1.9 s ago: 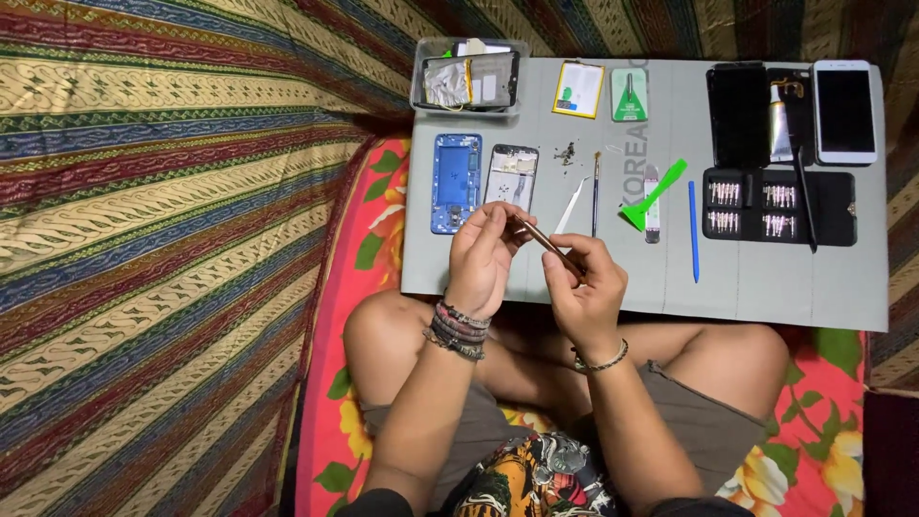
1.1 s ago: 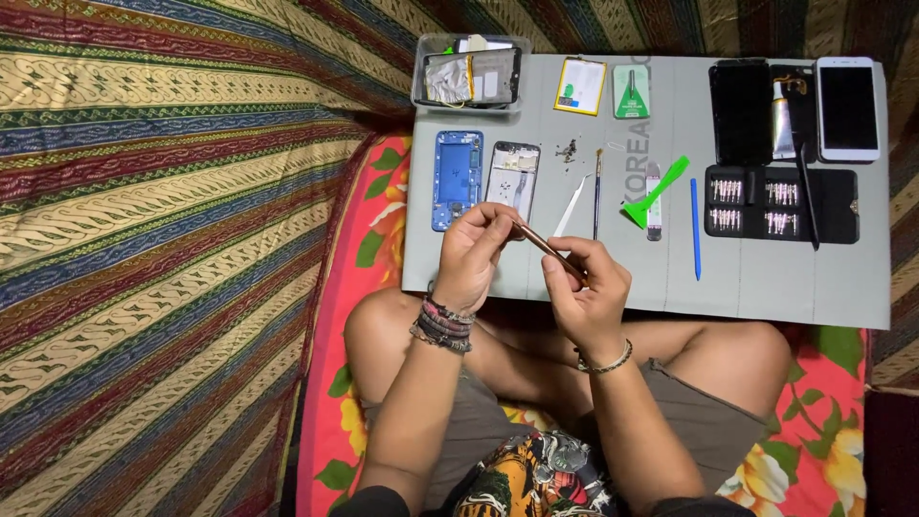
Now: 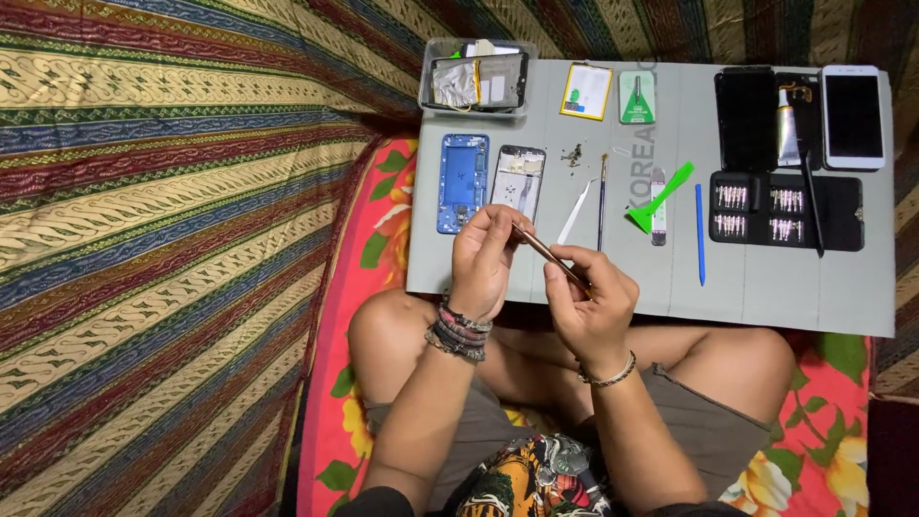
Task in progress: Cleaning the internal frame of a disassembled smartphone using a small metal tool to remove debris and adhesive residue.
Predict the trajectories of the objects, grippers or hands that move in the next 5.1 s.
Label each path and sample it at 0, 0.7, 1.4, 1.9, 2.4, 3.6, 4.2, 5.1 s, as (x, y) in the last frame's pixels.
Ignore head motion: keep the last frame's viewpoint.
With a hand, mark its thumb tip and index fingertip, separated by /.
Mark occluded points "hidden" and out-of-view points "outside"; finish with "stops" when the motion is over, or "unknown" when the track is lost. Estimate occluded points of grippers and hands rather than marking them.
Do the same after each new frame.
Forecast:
copper-colored precision screwdriver: (551, 257) (557, 250) (562, 248) (559, 245) (562, 230) (583, 167) (576, 157) (569, 158)
left hand: (502, 211)/(516, 224) (513, 210)/(522, 222) (507, 213)/(525, 217) (528, 224)/(534, 220) (537, 212)/(539, 207) (521, 247)/(502, 178) (527, 240)/(494, 174) (527, 239)/(490, 173)
right hand: (550, 261)/(550, 250) (553, 255)/(559, 249) (554, 252)/(559, 245) (556, 248)/(560, 240) (559, 238)/(562, 224) (592, 168)/(586, 160) (573, 154)/(573, 152) (564, 157)/(561, 154)

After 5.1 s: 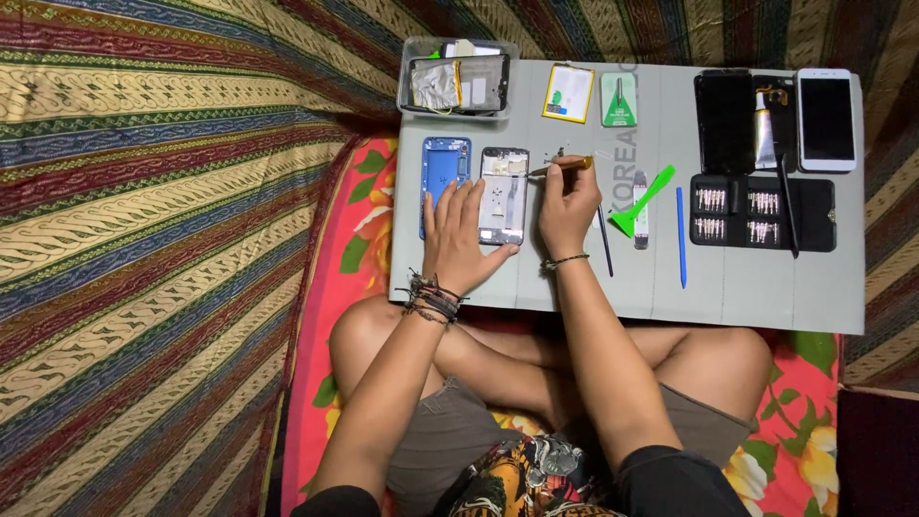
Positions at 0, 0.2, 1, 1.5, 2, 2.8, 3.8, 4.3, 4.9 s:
copper-colored precision screwdriver: (561, 167) (562, 167) (539, 149) (533, 152) (535, 150) (532, 149) (529, 159) stops
right hand: (556, 165)/(554, 163) (555, 166)/(554, 163) (523, 155)/(537, 152) (540, 150)/(538, 113) (539, 148)/(533, 115) (531, 154)/(532, 111) (532, 162)/(523, 139) (536, 162)/(536, 148) (543, 159)/(544, 155)

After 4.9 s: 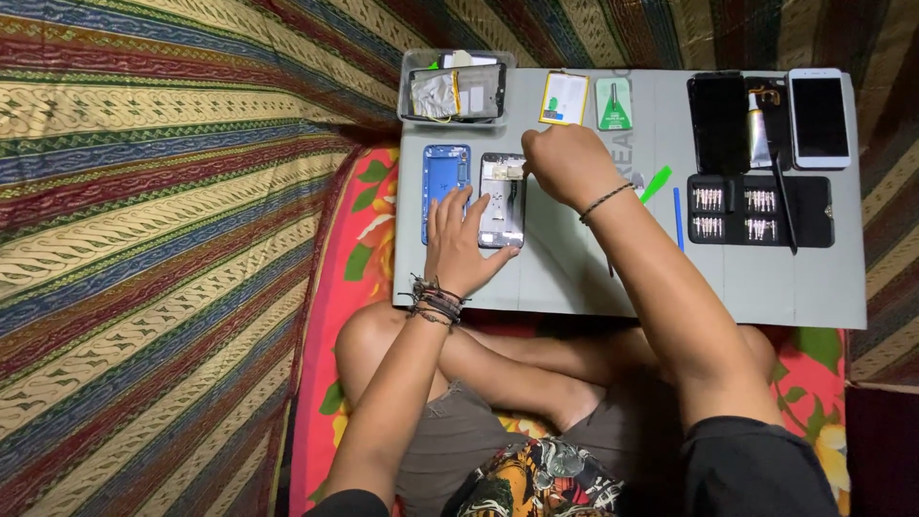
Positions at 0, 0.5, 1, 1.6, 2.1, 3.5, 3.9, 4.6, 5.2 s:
copper-colored precision screwdriver: (526, 158) (523, 160) (530, 154) (528, 154) (526, 160) (523, 160) (545, 203) stops
left hand: (520, 250)/(487, 196) (521, 250)/(488, 196) (521, 250)/(489, 197) (521, 251)/(489, 199) (519, 250)/(489, 199) (519, 248)/(487, 197) (519, 248)/(487, 195) (515, 241)/(486, 194) (480, 206)/(490, 189)
right hand: (540, 159)/(542, 154) (528, 167)/(534, 156) (530, 166)/(544, 147) (535, 160)/(538, 147) (533, 164)/(543, 152) (530, 164)/(533, 156) (549, 214)/(544, 193) (539, 217)/(535, 205) (542, 215)/(540, 207)

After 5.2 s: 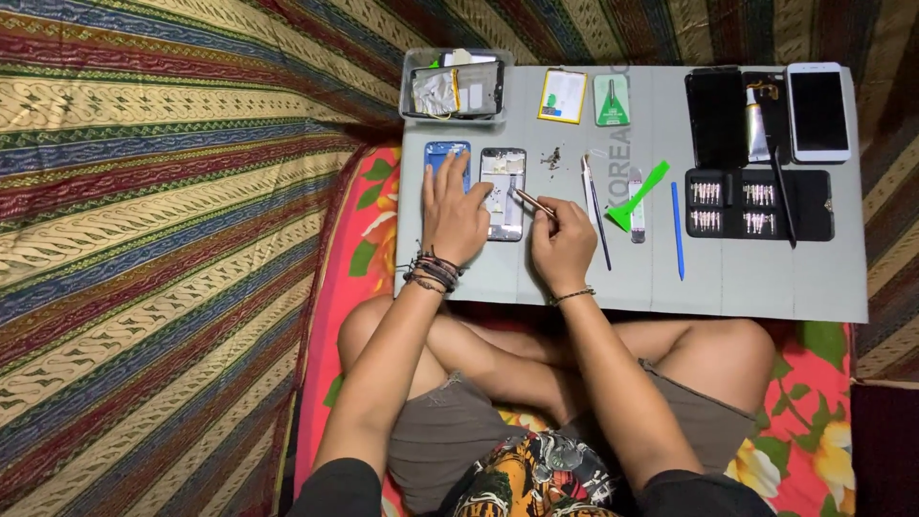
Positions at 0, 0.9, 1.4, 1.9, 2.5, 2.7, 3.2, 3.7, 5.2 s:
left hand: (479, 205)/(489, 188) (490, 186)/(490, 185) (493, 181)/(493, 184) (493, 185)/(495, 172) (489, 186)/(486, 185) (479, 185)/(480, 188) (485, 192)/(489, 198) (497, 195)/(493, 199) (494, 191)/(495, 194)

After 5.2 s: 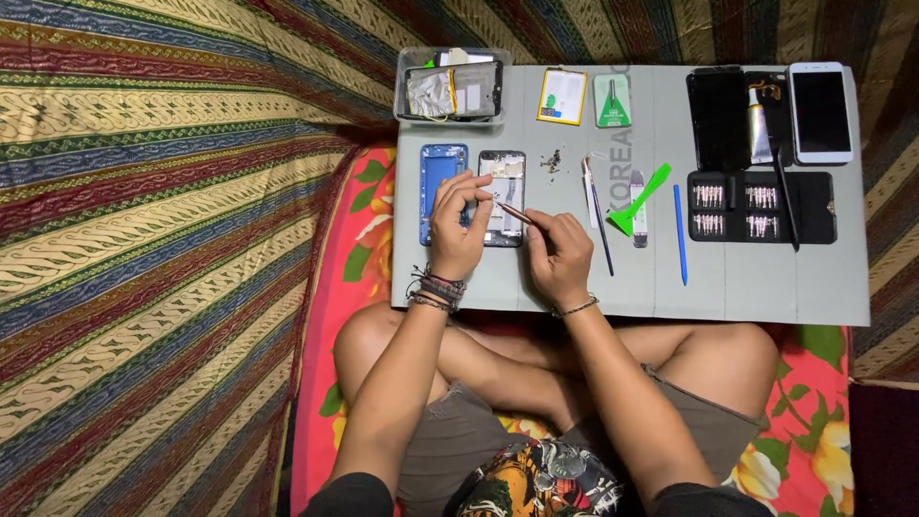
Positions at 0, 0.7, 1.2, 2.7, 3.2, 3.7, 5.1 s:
copper-colored precision screwdriver: (523, 217) (523, 217) (524, 217) (526, 221) (541, 192) (544, 163) (557, 181)
left hand: (491, 197)/(493, 199) (492, 198)/(492, 202) (488, 197)/(492, 200) (489, 208)/(492, 207) (501, 218)/(474, 183) (530, 248)/(474, 200) (538, 243)/(493, 204)
right hand: (532, 226)/(526, 213) (533, 226)/(527, 213) (533, 226)/(526, 213) (526, 225)/(526, 218) (541, 195)/(539, 189) (544, 169)/(542, 162) (555, 185)/(557, 177)

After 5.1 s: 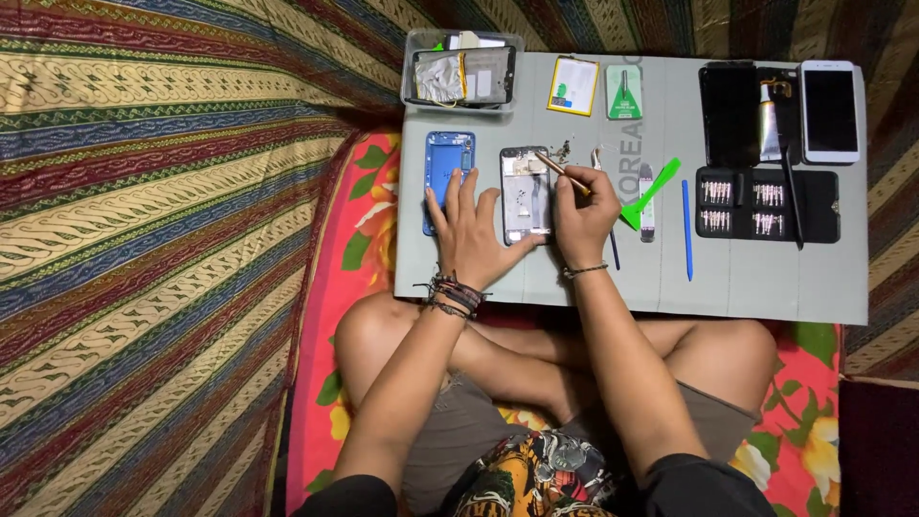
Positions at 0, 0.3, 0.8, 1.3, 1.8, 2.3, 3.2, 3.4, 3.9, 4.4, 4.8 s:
copper-colored precision screwdriver: (566, 174) (579, 171) (581, 167) (580, 158) (578, 159) (574, 160) (562, 139) (560, 132) (556, 131) (551, 134) (551, 136)
left hand: (545, 237)/(499, 195) (537, 229)/(503, 194) (522, 218)/(500, 193) (524, 221)/(500, 194) (525, 221)/(502, 192) (523, 219)/(501, 192) (543, 256)/(512, 182) (537, 251)/(510, 181) stops
right hand: (564, 178)/(567, 169) (577, 176)/(584, 168) (589, 169)/(590, 164) (583, 151)/(582, 154) (575, 152)/(576, 155) (573, 153)/(575, 156) (555, 133)/(566, 132) (554, 133)/(567, 87) (557, 120)/(564, 106) (541, 119)/(566, 108) (544, 130)/(574, 123)

